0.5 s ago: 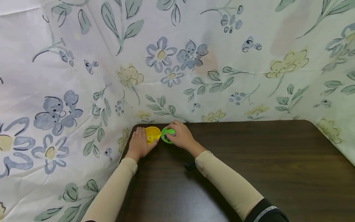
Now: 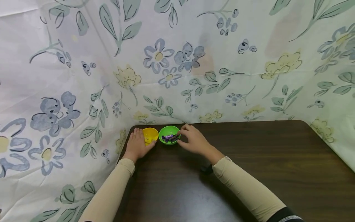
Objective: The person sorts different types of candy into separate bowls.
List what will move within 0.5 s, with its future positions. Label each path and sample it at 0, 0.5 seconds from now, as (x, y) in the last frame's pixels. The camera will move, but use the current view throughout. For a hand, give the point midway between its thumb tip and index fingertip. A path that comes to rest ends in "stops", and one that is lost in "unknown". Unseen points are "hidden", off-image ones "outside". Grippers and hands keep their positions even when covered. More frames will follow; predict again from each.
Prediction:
right hand: (177, 139) (196, 143)

